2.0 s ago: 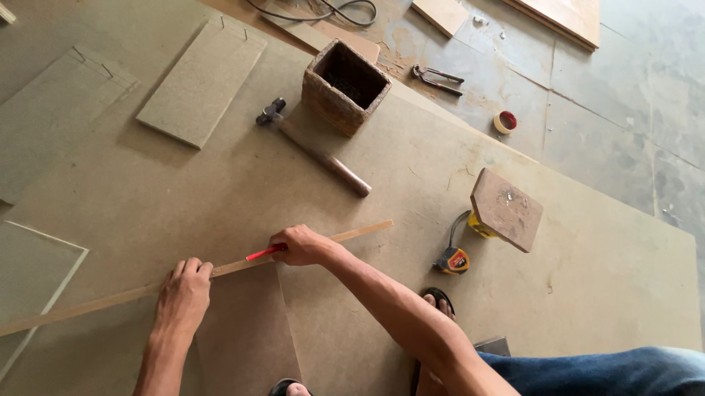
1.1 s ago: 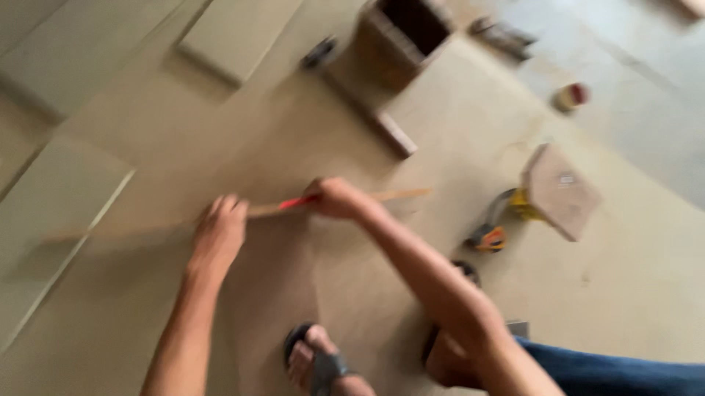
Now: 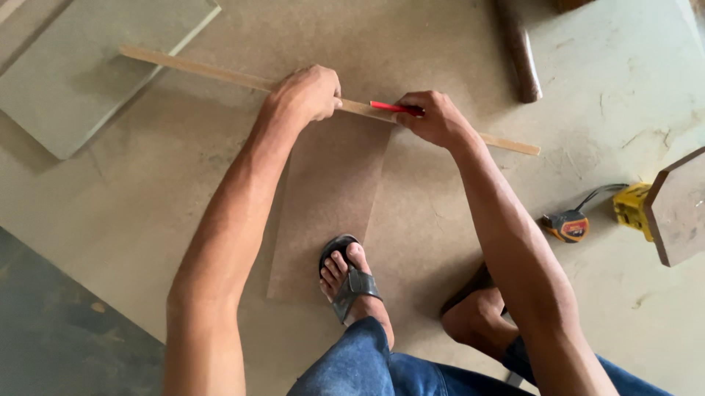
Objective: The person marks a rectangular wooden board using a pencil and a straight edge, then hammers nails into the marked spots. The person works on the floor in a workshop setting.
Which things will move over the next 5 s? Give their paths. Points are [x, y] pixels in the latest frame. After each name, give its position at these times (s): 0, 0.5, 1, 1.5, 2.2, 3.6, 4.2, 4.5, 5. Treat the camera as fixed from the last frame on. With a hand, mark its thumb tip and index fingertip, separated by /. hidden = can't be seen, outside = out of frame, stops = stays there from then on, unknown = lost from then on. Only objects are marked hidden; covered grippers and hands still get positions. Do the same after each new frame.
red pencil: [397, 108] [397, 111] [397, 112] [400, 114] [400, 110] [384, 93] [385, 93] [384, 91] [376, 98]
left hand: [337, 106]/[336, 102] [337, 108]/[333, 106] [339, 107]/[335, 104] [343, 108]/[335, 95] [341, 104]/[335, 92] [345, 109]/[339, 92] [358, 107]/[347, 90] [353, 95]/[346, 85] [334, 92]/[331, 95]
right hand: [392, 115]/[392, 106] [392, 119]/[392, 110] [392, 117]/[395, 112] [395, 118]/[395, 111] [398, 115]/[398, 106] [369, 115]/[390, 96] [363, 115]/[392, 102] [366, 113]/[391, 98] [365, 103]/[385, 102]

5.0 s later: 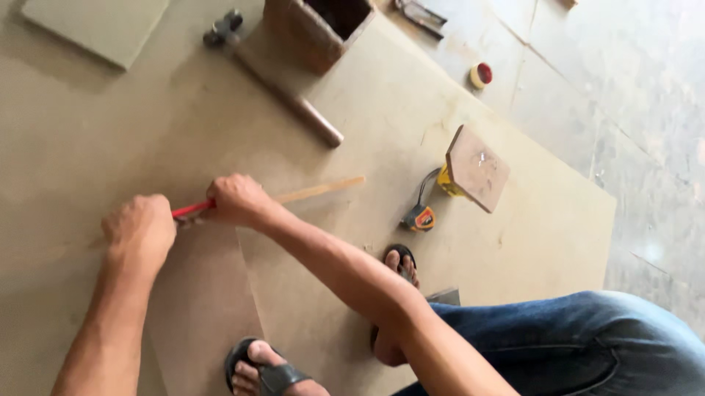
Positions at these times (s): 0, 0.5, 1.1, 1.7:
long thin wooden strip: [165, 223] [153, 225] [163, 217] [181, 219]
red pencil: [196, 208] [190, 207] [185, 197] [231, 244]
left hand: [157, 216]/[157, 218] [161, 217]/[154, 217] [156, 202]/[156, 206] [195, 211]/[173, 212]
right hand: [185, 219]/[208, 205] [179, 220]/[207, 205] [195, 203]/[195, 191] [222, 251]/[208, 243]

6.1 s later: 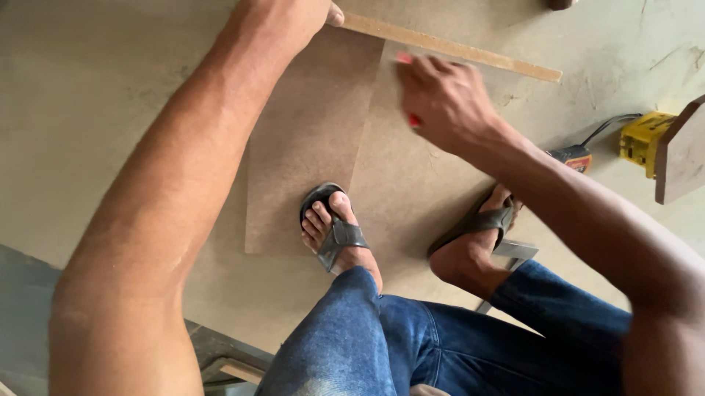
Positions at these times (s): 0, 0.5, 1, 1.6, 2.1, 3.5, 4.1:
long thin wooden strip: hidden hidden [339, 19] outside outside outside [291, 37]
red pencil: [409, 88] [301, 97] [434, 29] outside outside [466, 34] [380, 65]
brown rectangular wooden board: [308, 137] [308, 137] [308, 137] [297, 120] [292, 94] [314, 22] [314, 22]
right hand: [406, 89]/[401, 66] [295, 76]/[285, 60] [404, 53]/[411, 17] outside outside [440, 30]/[453, 18] [366, 85]/[368, 58]

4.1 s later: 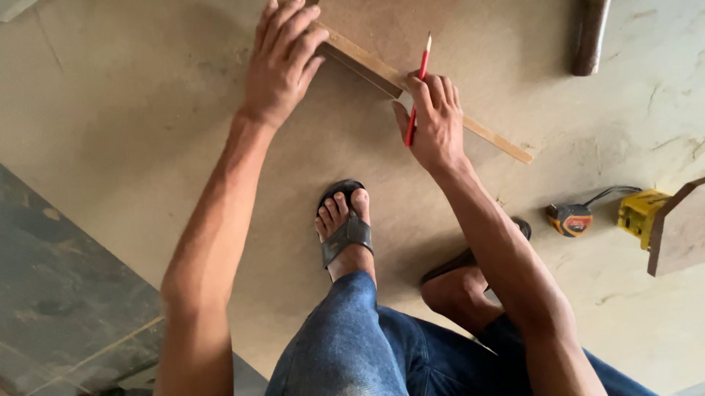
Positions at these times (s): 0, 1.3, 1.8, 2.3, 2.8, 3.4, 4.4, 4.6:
long thin wooden strip: [347, 48] [337, 51] [340, 53] [340, 54] [343, 55] [342, 56] [325, 45] [313, 38]
red pencil: [419, 90] [411, 93] [410, 93] [410, 93] [409, 93] [411, 93] [425, 57] [392, 37]
left hand: [316, 57]/[322, 34] [309, 42]/[312, 36] [303, 40]/[311, 37] [309, 38]/[309, 37] [314, 59]/[318, 38] [356, 113]/[374, 77] [359, 118]/[372, 80] [362, 123]/[375, 81]
right hand: [401, 106]/[410, 81] [393, 96]/[402, 92] [393, 96]/[404, 93] [393, 97]/[404, 93] [393, 99]/[401, 91] [394, 102]/[403, 91] [410, 59]/[404, 52] [376, 43]/[370, 30]

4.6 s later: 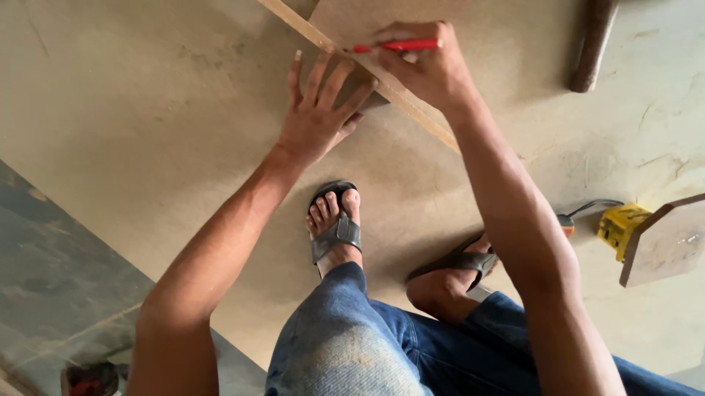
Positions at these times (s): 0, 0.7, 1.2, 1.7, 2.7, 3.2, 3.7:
long thin wooden strip: [314, 36] [316, 31] [336, 44] [318, 28] [453, 45] outside [645, 158]
red pencil: [394, 46] [364, 24] [450, 83] [362, 25] [498, 110] [636, 145] [568, 180]
brown rectangular wooden board: [380, 11] [380, 11] [380, 11] [380, 11] [380, 11] [395, 4] outside
left hand: [359, 123]/[375, 85] [360, 119]/[374, 84] [356, 117]/[372, 85] [358, 113]/[376, 84] [392, 134]/[352, 82] [453, 27]/outside [397, 61]/outside
right hand: [378, 51]/[372, 37] [349, 32]/[345, 18] [433, 95]/[423, 83] [338, 26]/[328, 12] [477, 104]/[478, 105] [622, 115]/[631, 108] [576, 166]/[605, 163]

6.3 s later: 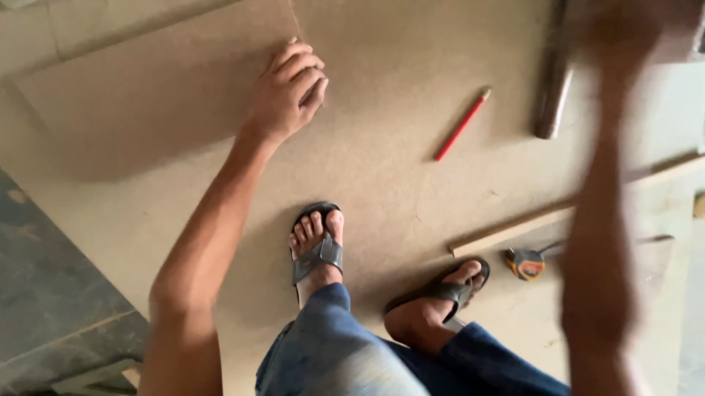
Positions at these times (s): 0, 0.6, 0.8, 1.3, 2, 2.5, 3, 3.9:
hammer: [560, 61] [560, 61] [560, 61] [563, 40] [371, 41] [524, 73] [527, 95] [502, 65]
small metal nail: hidden [397, 52] [382, 64] [267, 25] hidden hidden hidden hidden
small metal nail: hidden [385, 62] [385, 62] [385, 62] [385, 62] [391, 62] [398, 73] hidden
left hand: [327, 82]/[322, 79] [350, 79]/[354, 64] [370, 74]/[373, 64] [266, 36]/[263, 32] [285, 16]/[285, 14] [383, 62]/[382, 60] [392, 77]/[388, 63] [253, 30]/outside
right hand: [531, 11]/outside [410, 33]/[419, 6] [391, 50]/[399, 21] [553, 35]/[617, 1] [382, 75]/[375, 82] [505, 92]/[503, 96] [520, 102]/[547, 86] [282, 1]/outside

